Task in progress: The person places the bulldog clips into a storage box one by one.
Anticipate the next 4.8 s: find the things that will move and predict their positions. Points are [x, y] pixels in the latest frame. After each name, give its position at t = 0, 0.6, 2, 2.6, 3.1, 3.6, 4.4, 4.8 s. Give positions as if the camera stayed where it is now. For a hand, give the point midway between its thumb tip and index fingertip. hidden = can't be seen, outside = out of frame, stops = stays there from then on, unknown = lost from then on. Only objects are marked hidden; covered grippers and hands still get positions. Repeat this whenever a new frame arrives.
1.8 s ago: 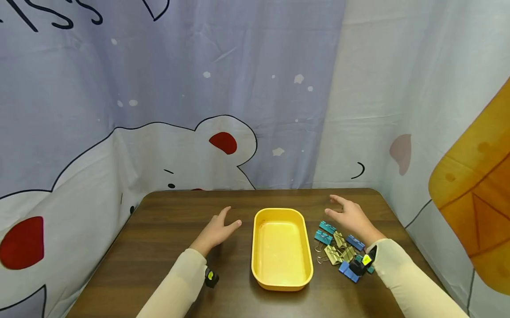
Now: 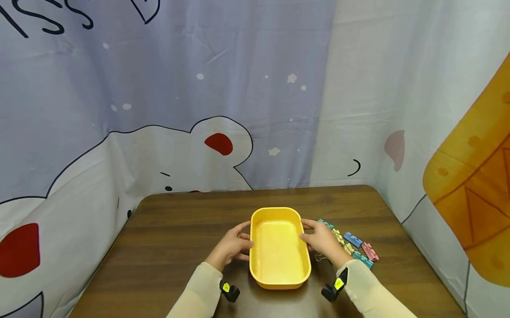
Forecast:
yellow plastic storage box: [279, 247] [271, 242] [264, 235] stops
left hand: [252, 232] [246, 227] [240, 221] stops
right hand: [299, 226] [291, 220] [284, 214] [300, 202] [335, 195] [361, 207] [362, 229] [362, 236]

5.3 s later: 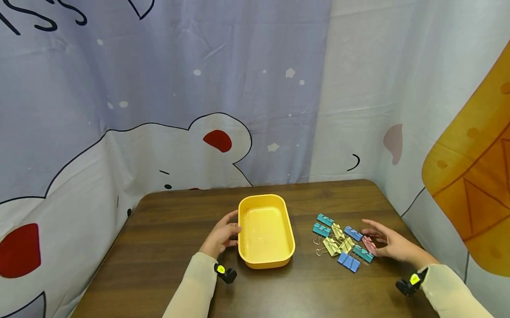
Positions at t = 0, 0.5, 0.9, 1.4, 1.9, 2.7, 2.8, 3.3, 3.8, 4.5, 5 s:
pink bulldog clip: [369, 245] [369, 244] [371, 242] [377, 239] [381, 235] [383, 230] [382, 228] [367, 220] [345, 213] [317, 208] [301, 203]
right hand: [363, 235] [364, 236] [365, 234] [368, 230] [371, 227] [375, 220] [374, 219] [361, 211] [339, 206] [313, 201] [296, 197]

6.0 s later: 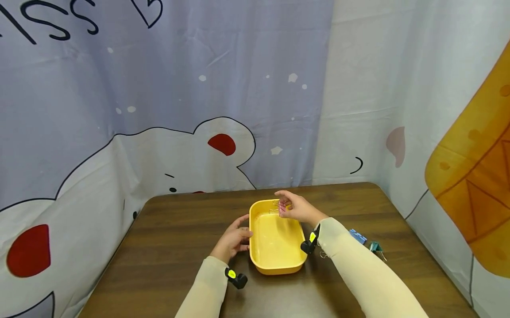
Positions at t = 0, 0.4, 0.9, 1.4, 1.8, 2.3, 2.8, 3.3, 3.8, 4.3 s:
pink bulldog clip: [282, 208] [279, 211] [272, 213] [270, 216] stops
right hand: [277, 203] [272, 207] [267, 211] [266, 214] [268, 220] [267, 219] [267, 207] [284, 195] [315, 190] [346, 197]

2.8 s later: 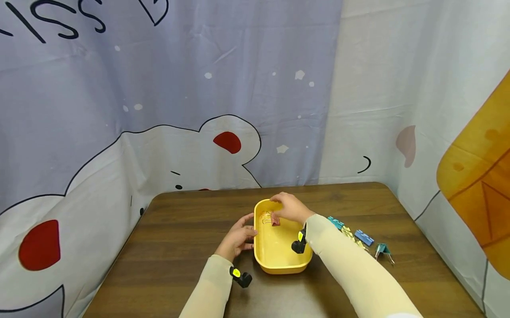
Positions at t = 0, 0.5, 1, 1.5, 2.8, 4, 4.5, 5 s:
teal bulldog clip: [383, 248] [383, 248] [383, 248] [383, 248] [382, 248] [383, 246] [380, 233] [366, 219]
right hand: [272, 206] [290, 194] [321, 190] [353, 197] [374, 230] [373, 230] [370, 217] [356, 206]

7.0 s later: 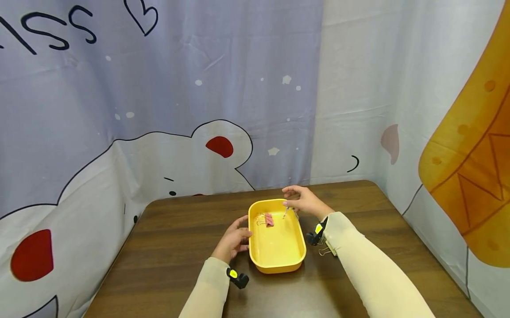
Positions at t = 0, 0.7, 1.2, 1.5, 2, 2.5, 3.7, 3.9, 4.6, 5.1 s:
teal bulldog clip: [290, 208] [281, 212] [287, 238] stops
right hand: [282, 196] [272, 199] [280, 193] [292, 188] [313, 188] [338, 198] [349, 221] [348, 222] [352, 223] [358, 217]

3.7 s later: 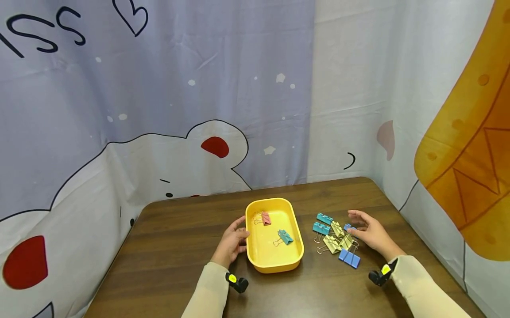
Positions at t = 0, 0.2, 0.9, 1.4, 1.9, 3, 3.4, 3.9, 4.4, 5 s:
blue bulldog clip: [350, 228] [350, 228] [351, 228] [356, 223] [351, 214] [325, 200] [307, 198] [288, 202] [281, 226] [281, 226]
right hand: [346, 219] [346, 220] [349, 220] [355, 215] [349, 205] [324, 191] [306, 189] [287, 193] [279, 197] [300, 188]

